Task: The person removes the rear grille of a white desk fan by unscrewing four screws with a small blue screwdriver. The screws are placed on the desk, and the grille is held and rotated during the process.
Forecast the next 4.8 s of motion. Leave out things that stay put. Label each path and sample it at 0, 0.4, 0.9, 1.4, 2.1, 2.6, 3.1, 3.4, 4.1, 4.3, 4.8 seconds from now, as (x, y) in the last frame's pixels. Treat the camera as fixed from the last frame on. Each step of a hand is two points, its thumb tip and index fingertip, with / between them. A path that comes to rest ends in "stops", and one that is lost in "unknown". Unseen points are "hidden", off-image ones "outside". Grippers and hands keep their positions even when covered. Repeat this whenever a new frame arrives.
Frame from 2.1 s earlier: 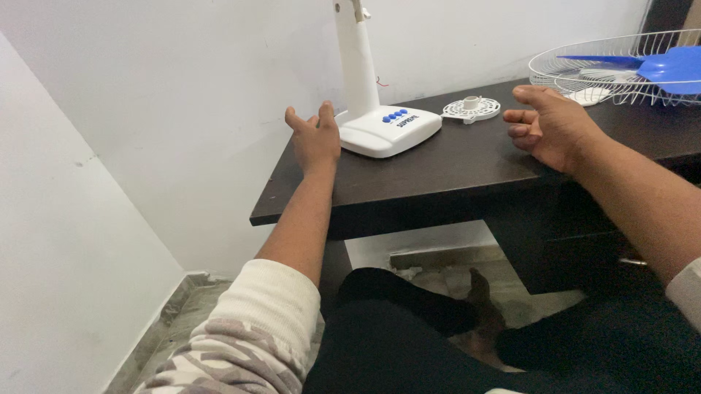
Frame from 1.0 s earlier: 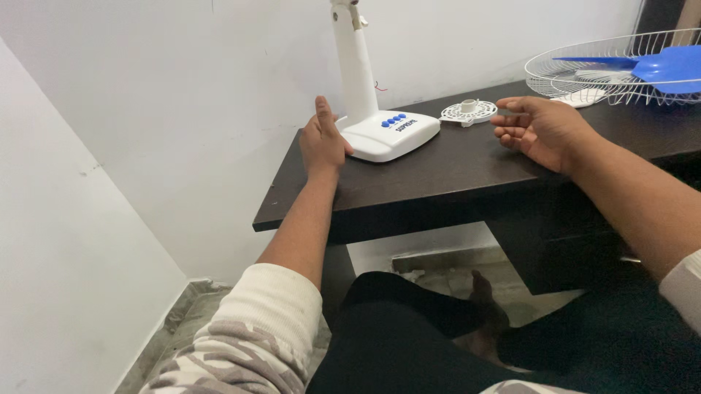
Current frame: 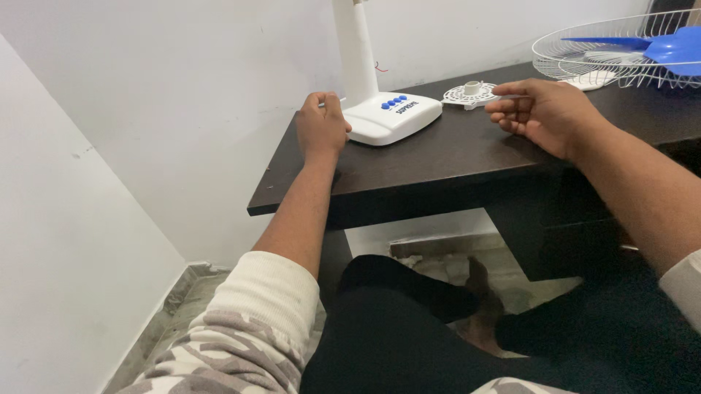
white desk fan body with black base plate: (383, 111) (383, 111) (383, 111) (383, 111) (383, 111) (383, 111) (383, 125) (382, 125) (389, 145) (392, 147) (400, 118)
left hand: (332, 95)/(336, 101) (356, 120)/(331, 94) (393, 139)/(370, 115) (380, 124)/(342, 104) (381, 125)/(329, 91) (401, 152)/(371, 110) (413, 151)/(371, 96) (414, 167)/(379, 116) (415, 217)/(387, 136) (415, 215)/(389, 139) (416, 157)/(395, 98)
right hand: (517, 84)/(498, 90) (508, 90)/(496, 99) (503, 103)/(522, 92) (481, 114)/(511, 117) (479, 128)/(497, 129) (501, 131)/(476, 124) (483, 135)/(482, 124) (484, 136)/(485, 131) (489, 134)/(488, 128) stops

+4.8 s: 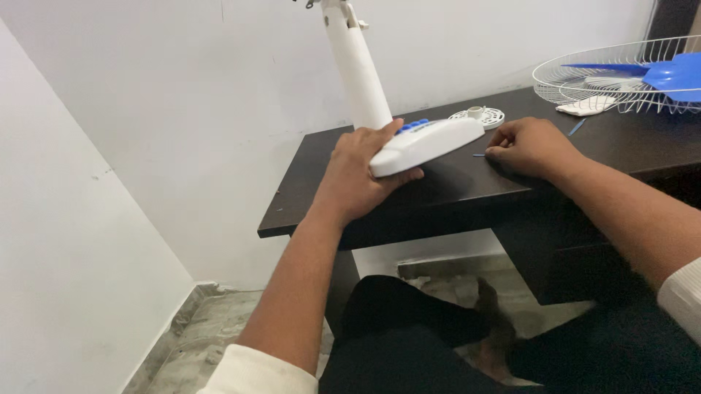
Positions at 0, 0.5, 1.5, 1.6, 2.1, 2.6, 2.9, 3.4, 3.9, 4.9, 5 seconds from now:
white desk fan body with black base plate: (407, 139) (379, 97) (406, 95) (405, 94) (421, 95) (466, 79) (436, 83) (436, 119) (438, 112) (446, 116) (445, 115)
small blue screwdriver: (483, 155) (483, 155) (472, 164) (470, 160) (479, 161) (517, 150) (557, 134) (534, 146) (443, 198) (433, 205) (429, 206)
small silver screw: hidden (325, 84) (337, 86) (335, 87) hidden hidden hidden (387, 184) (402, 181) stops
left hand: (423, 177)/(402, 120) (360, 94)/(353, 97) (376, 100)/(369, 100) (374, 102)/(370, 103) (356, 52)/(343, 52) (462, 13)/(436, 10) (461, 12)/(444, 21) (391, 120)/(393, 123) (396, 134)/(405, 137) (399, 135)/(411, 151) (394, 134)/(410, 150)
right hand: (490, 154)/(496, 149) (488, 154)/(492, 149) (491, 146)/(502, 151) (495, 140)/(503, 145) (506, 139)/(503, 135) (511, 140)/(504, 135) (505, 137)/(498, 134) (532, 131)/(521, 127) (432, 184)/(434, 185) (430, 191)/(431, 194) (430, 190)/(430, 194)

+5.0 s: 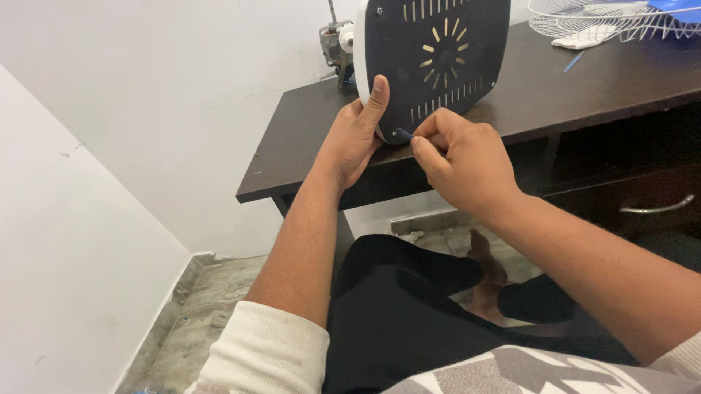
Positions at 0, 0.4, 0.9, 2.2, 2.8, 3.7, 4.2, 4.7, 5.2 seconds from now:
small silver screw: (394, 134) (395, 134) (393, 131) (401, 130) (399, 130) (401, 129) (403, 131) (402, 130) (412, 130)
left hand: (377, 80)/(398, 101) (370, 79)/(399, 98) (363, 76)/(399, 95) (379, 73)/(401, 111) (378, 78)/(398, 101) (381, 80)/(397, 100) (381, 80)/(396, 94) (384, 80)/(394, 97) (395, 80)/(395, 92)
right hand: (421, 141)/(422, 146) (417, 139)/(419, 148) (417, 144)/(420, 149) (423, 134)/(427, 135) (417, 137)/(420, 134) (413, 135)/(418, 142) (421, 131)/(412, 136) (417, 130)/(418, 133) (437, 122)/(430, 136)

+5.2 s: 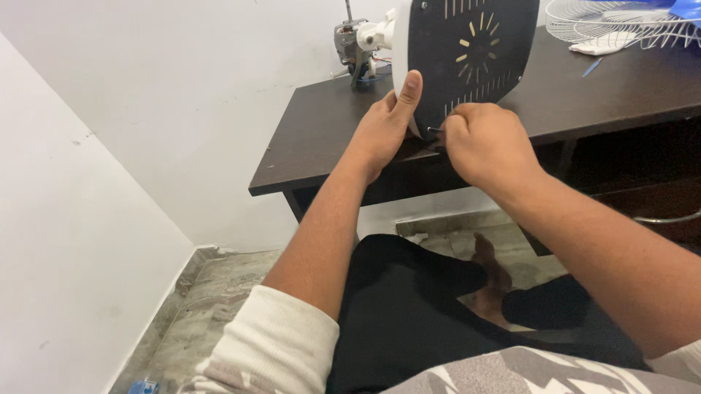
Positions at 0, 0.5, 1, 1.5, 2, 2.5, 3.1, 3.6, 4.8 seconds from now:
white desk fan body with black base plate: (466, 51) (477, 41) stops
small blue screwdriver: (440, 130) (459, 122) (459, 125) (462, 125) (459, 120) stops
small silver screw: (429, 128) (448, 118) stops
left hand: (415, 76)/(411, 91) (438, 76)/(439, 105) (435, 85)/(439, 104) (431, 83)/(437, 107) (434, 82)/(438, 103) (433, 80)/(439, 102) (433, 80)/(437, 106) stops
right hand: (455, 121)/(446, 135) (467, 121)/(461, 130) (466, 121)/(464, 132) (462, 127)/(461, 122) (470, 126)/(470, 129) (468, 114)/(472, 133) (465, 126)/(467, 124) (474, 116)/(474, 123) (466, 118)/(474, 128)

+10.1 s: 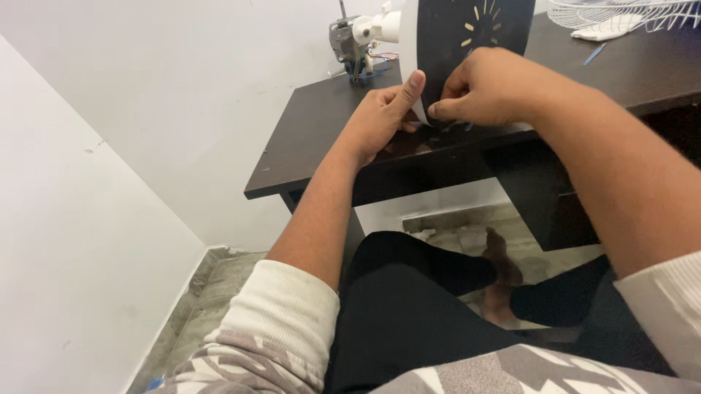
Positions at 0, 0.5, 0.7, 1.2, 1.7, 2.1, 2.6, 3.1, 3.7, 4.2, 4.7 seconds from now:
white desk fan body with black base plate: (466, 35) (471, 32) (471, 31) (473, 32) (473, 32) (470, 34) (466, 34) (466, 32) (465, 35) (430, 26) (385, 39)
small silver screw: hidden hidden hidden (447, 111) (537, 61) (572, 57) (614, 52) (653, 47) stops
left hand: (417, 78)/(421, 120) (419, 75)/(426, 116) (421, 75)/(431, 112) (432, 85)/(430, 116) (440, 99)/(434, 109) (438, 100)/(431, 106) (436, 100)/(429, 106) (434, 99)/(426, 109) (435, 106)/(429, 98) (374, 50)/(376, 58) outside
right hand: (438, 115)/(449, 106) (443, 118)/(452, 115) (444, 117)/(452, 113) (449, 116)/(459, 110) (554, 60)/(556, 66) (656, 49)/(665, 37) (658, 52)/(658, 34) (643, 79)/(669, 67) (608, 83)/(643, 74) (622, 85)/(648, 80) (593, 126)/(614, 109)

